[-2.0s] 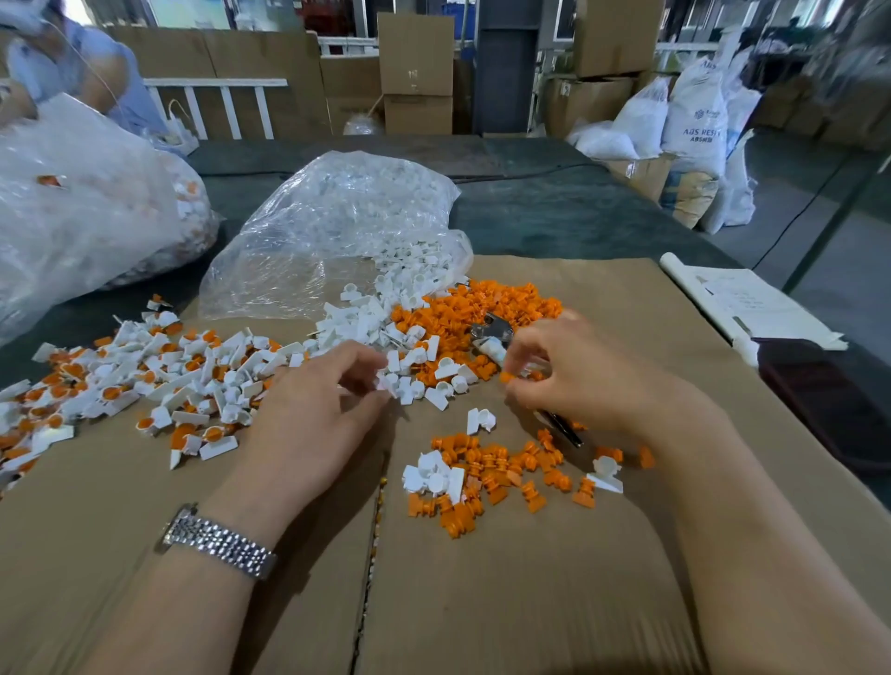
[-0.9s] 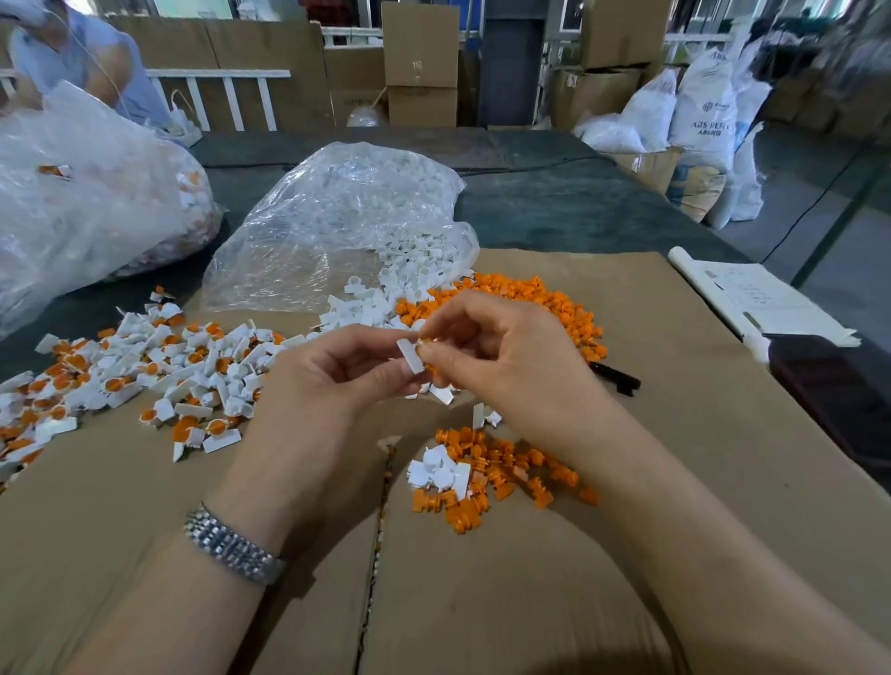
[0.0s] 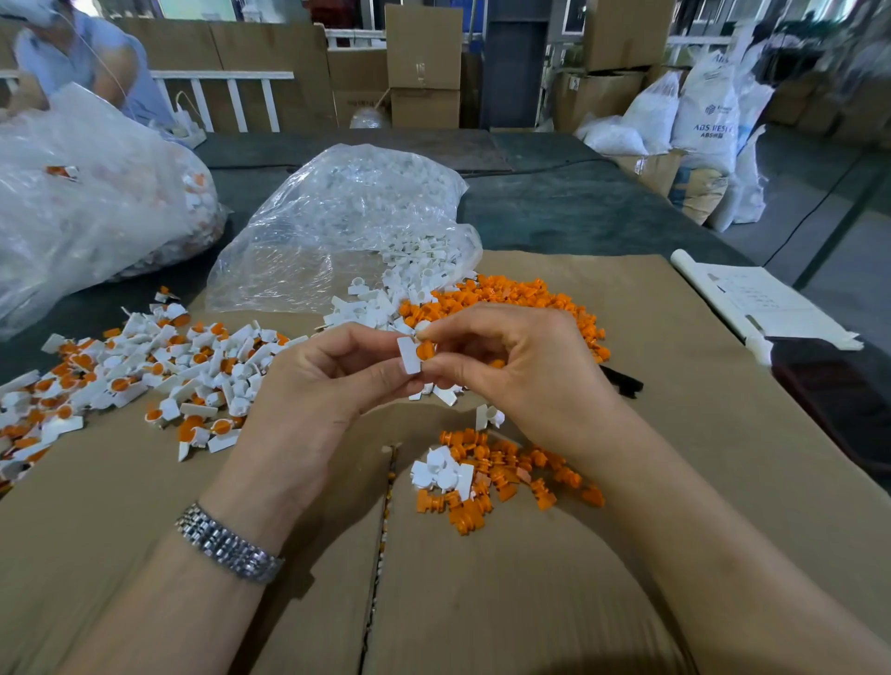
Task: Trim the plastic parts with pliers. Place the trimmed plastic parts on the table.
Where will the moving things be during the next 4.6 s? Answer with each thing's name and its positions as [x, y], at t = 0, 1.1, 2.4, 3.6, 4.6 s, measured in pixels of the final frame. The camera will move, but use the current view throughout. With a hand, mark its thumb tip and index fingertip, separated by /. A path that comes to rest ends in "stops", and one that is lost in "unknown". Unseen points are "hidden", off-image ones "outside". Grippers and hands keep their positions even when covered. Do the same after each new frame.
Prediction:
pliers with red and black handles: [618, 381] [520, 359] [440, 394] [509, 368] [629, 373]
white plastic part: [409, 355] [396, 360] [380, 348] [345, 372] hidden
orange plastic cap: [426, 351] [409, 358] [389, 344] hidden hidden
left hand: [413, 363]/[416, 345] [403, 371]/[399, 359] [384, 355]/[378, 354] [359, 362]/[367, 354] [448, 402]/[443, 376]
right hand: [433, 361]/[425, 332] [512, 371]/[553, 365] [417, 392]/[457, 440] [499, 356]/[510, 327] [520, 393]/[506, 388]

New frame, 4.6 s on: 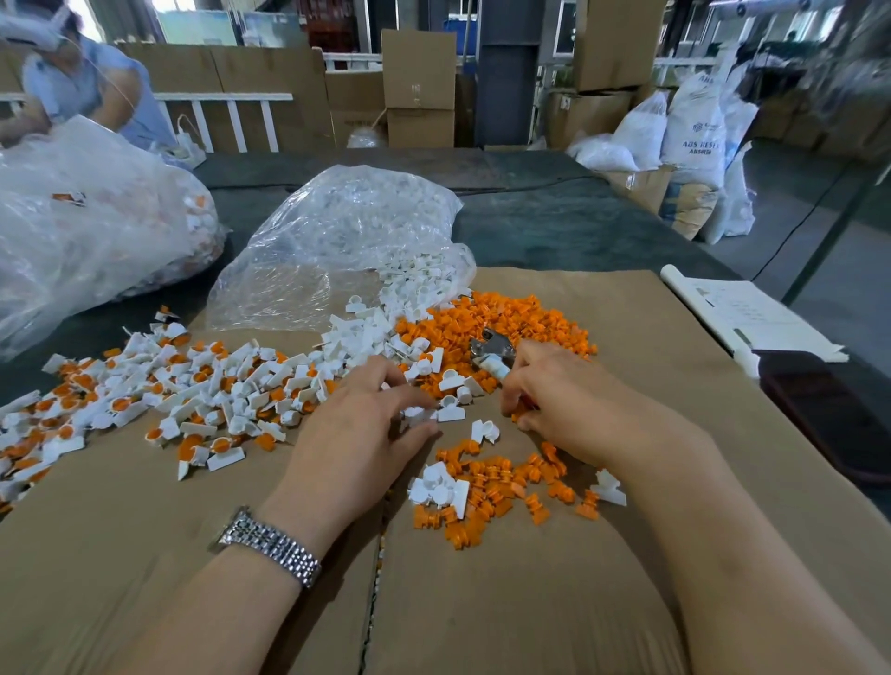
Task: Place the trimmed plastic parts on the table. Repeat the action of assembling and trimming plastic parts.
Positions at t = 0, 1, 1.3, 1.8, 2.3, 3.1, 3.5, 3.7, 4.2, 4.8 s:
white plastic part: [414, 412] [421, 387] [419, 372] [418, 379] [415, 376] [415, 370] [409, 374] [409, 374] [403, 372] [397, 375]
orange plastic cap: hidden hidden [458, 355] [429, 375] [427, 374] [427, 365] [421, 370] [423, 371] [418, 377] [410, 377]
left hand: [443, 418]/[438, 392] [417, 393]/[425, 383] [411, 386]/[421, 366] [417, 400]/[416, 374] [416, 393]/[431, 370] [416, 379]/[422, 363] [406, 381]/[423, 364] [407, 378]/[415, 372] [414, 384]/[411, 374] [407, 387]/[402, 380]
right hand: [514, 409]/[500, 403] [466, 371]/[473, 373] [467, 343]/[462, 340] [434, 378]/[434, 376] [432, 375]/[435, 373] [422, 369]/[434, 375] [425, 379]/[413, 349] [425, 379]/[419, 353] [420, 388]/[417, 362] [504, 385]/[548, 370]

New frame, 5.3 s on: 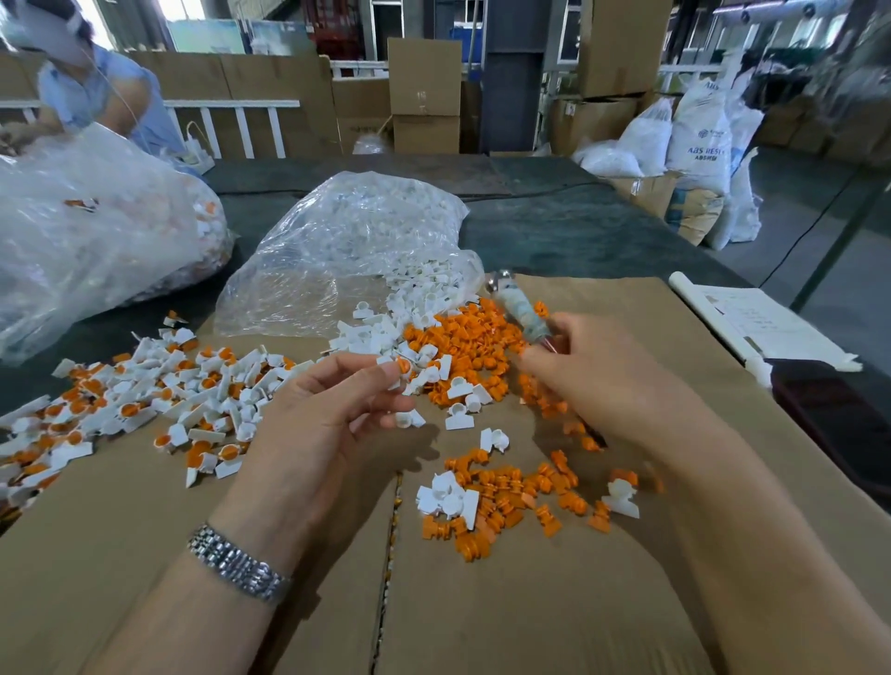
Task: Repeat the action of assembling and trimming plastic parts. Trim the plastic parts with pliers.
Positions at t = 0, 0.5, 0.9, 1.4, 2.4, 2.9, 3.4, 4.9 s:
pliers with red and black handles: [537, 334] [450, 403] [444, 407] [473, 371] [513, 396] stops
white plastic part: [388, 365] [378, 355] [374, 361] [350, 359] hidden hidden hidden hidden
orange plastic cap: [402, 366] [388, 355] [385, 358] [362, 357] hidden hidden hidden hidden
white plastic part: hidden hidden hidden hidden [407, 400] [414, 380] [421, 385] [412, 372]
left hand: [403, 373]/[393, 368] [385, 362]/[373, 360] [383, 368]/[375, 369] [348, 355]/[359, 363] [403, 406]/[410, 385] [412, 407]/[425, 375] [420, 400]/[426, 367] [409, 388]/[415, 373]
right hand: [522, 347]/[520, 351] [427, 418]/[440, 454] [408, 412]/[444, 460] [441, 375]/[474, 415] [469, 404]/[471, 376] [469, 386]/[450, 379] [451, 370]/[448, 366] [427, 391]/[429, 367]

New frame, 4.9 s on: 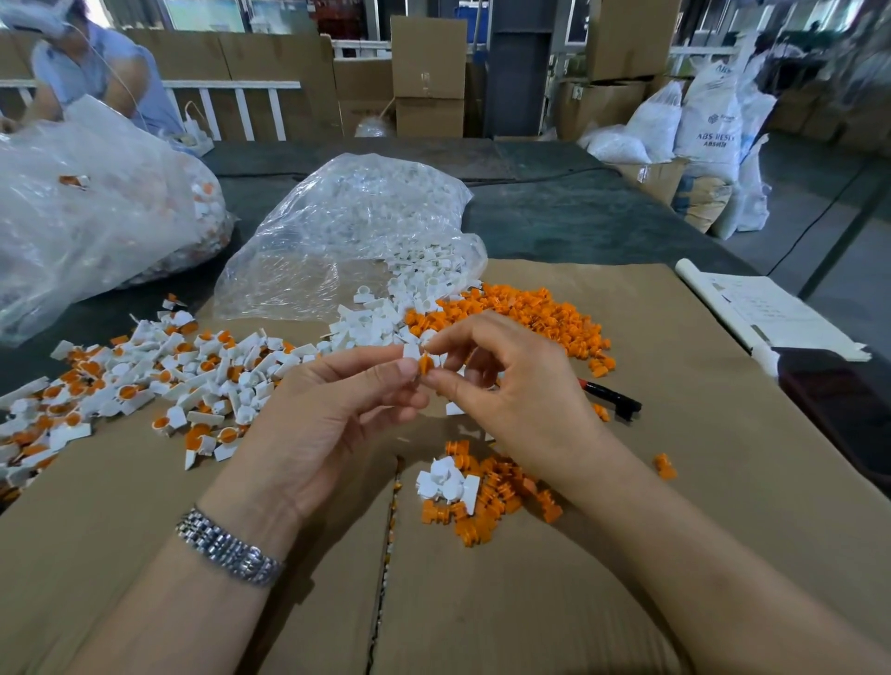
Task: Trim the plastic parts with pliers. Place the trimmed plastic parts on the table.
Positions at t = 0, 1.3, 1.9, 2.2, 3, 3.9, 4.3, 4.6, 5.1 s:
pliers with red and black handles: [604, 394] [462, 380] [422, 397] [433, 397] [531, 373] [638, 410] stops
white plastic part: [414, 356] [365, 334] [373, 348] [378, 344] hidden hidden hidden hidden hidden
orange plastic cap: [426, 365] [378, 335] [383, 345] [389, 344] hidden hidden hidden hidden hidden
white plastic part: hidden hidden hidden hidden hidden [410, 389] [435, 391] [441, 393] [431, 391]
left hand: [410, 372]/[416, 357] [377, 341]/[365, 333] [381, 355]/[370, 359] [381, 351]/[376, 357] [431, 410]/[470, 370] [423, 395]/[432, 385] [441, 410]/[447, 347] [450, 414]/[456, 345] [427, 396]/[443, 362]
right hand: [429, 376]/[430, 351] [448, 391]/[463, 428] [395, 392]/[429, 445] [400, 397]/[444, 446] [500, 383]/[547, 361] [448, 411]/[446, 408] [446, 386]/[454, 384] [448, 378]/[450, 384] [440, 382]/[443, 373]

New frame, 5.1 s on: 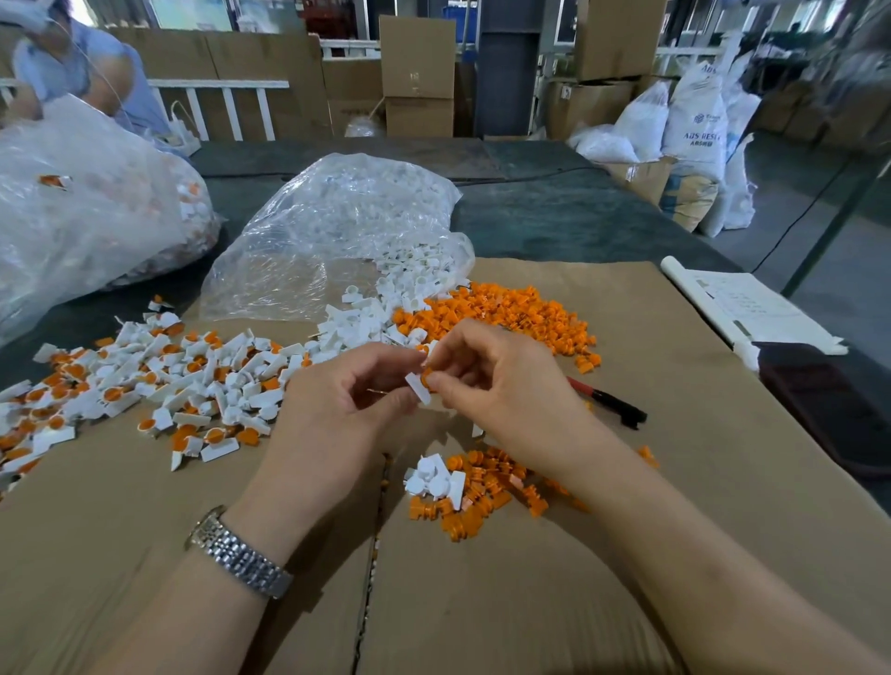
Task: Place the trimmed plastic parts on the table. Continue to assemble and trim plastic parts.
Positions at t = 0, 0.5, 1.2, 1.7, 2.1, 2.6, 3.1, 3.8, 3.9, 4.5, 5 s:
pliers with red and black handles: [593, 394] [593, 394] [593, 394] [519, 384] [517, 344] [416, 389] [402, 399] [454, 368] [507, 333] [518, 380] [630, 404]
white plastic part: [418, 388] [413, 370] [404, 367] [393, 363] [363, 336] [358, 337] [363, 350] [363, 345] [365, 346] hidden hidden
orange plastic cap: [427, 373] [429, 365] [419, 373] [407, 368] [378, 337] [372, 338] [372, 341] [374, 339] [376, 340] hidden hidden
left hand: [414, 394]/[429, 359] [412, 378]/[419, 363] [414, 381]/[412, 368] [402, 376]/[404, 366] [372, 344]/[372, 338] [369, 343]/[364, 341] [356, 337]/[363, 346] [351, 333]/[365, 343] [350, 332]/[365, 345] [299, 354]/[312, 341] [455, 413]/[482, 387]
right hand: [427, 379]/[430, 370] [428, 381]/[425, 352] [417, 386]/[416, 361] [502, 388]/[549, 384] [496, 362]/[490, 376] [398, 389]/[418, 428] [384, 389]/[405, 427] [443, 330]/[445, 389] [474, 330]/[494, 364] [489, 383]/[520, 344] [516, 446]/[524, 432]

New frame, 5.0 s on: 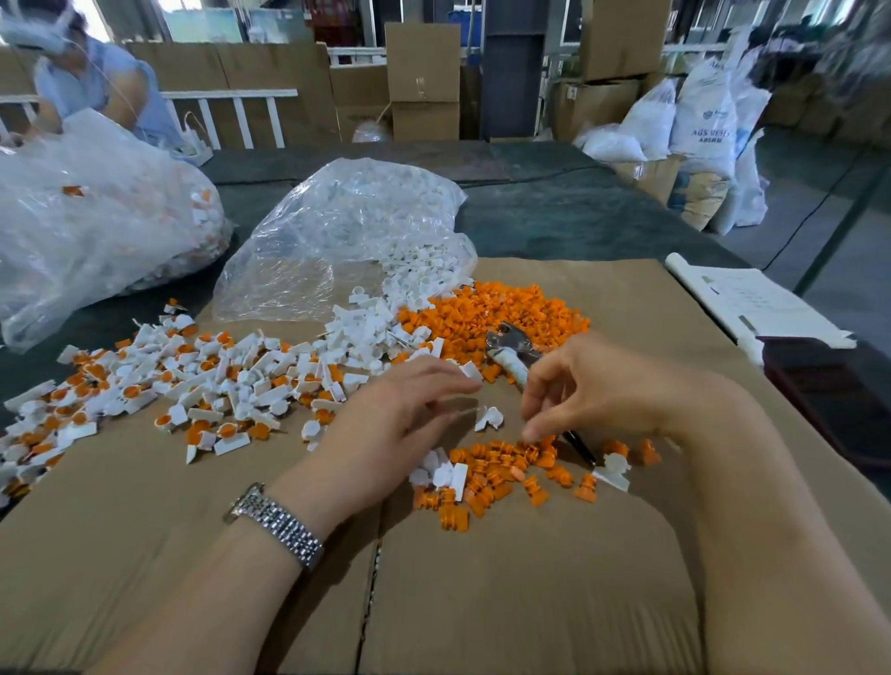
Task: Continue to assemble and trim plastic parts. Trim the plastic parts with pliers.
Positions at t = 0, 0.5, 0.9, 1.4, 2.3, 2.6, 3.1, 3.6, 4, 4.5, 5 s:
pliers with red and black handles: [526, 379] [526, 379] [526, 379] [526, 379] [526, 379] [526, 379] [526, 379] [526, 379] [526, 379] [524, 373] [478, 358]
white plastic part: hidden [479, 407] [436, 349] [434, 352] [437, 345] [429, 345] [423, 340] [425, 355] [421, 350] [412, 349] [377, 325]
orange plastic cap: hidden hidden [480, 357] [446, 346] [448, 348] [442, 338] [439, 340] [439, 350] [435, 353] [424, 348] [392, 319]
left hand: [456, 406]/[482, 381] [491, 407]/[501, 389] [443, 349]/[441, 355] [436, 373]/[430, 353] [448, 365]/[444, 343] [441, 366]/[435, 343] [432, 362]/[434, 338] [424, 351]/[428, 350] [427, 356]/[424, 354] [419, 350]/[418, 341] [387, 323]/[377, 318]
right hand: [515, 438]/[524, 425] [517, 392]/[512, 392] [485, 357]/[481, 350] [454, 344]/[451, 338] [451, 345]/[446, 339] [445, 351]/[441, 326] [443, 350]/[436, 324] [442, 359]/[435, 336] [440, 361]/[433, 340] [501, 385]/[544, 370] [459, 349]/[468, 388]

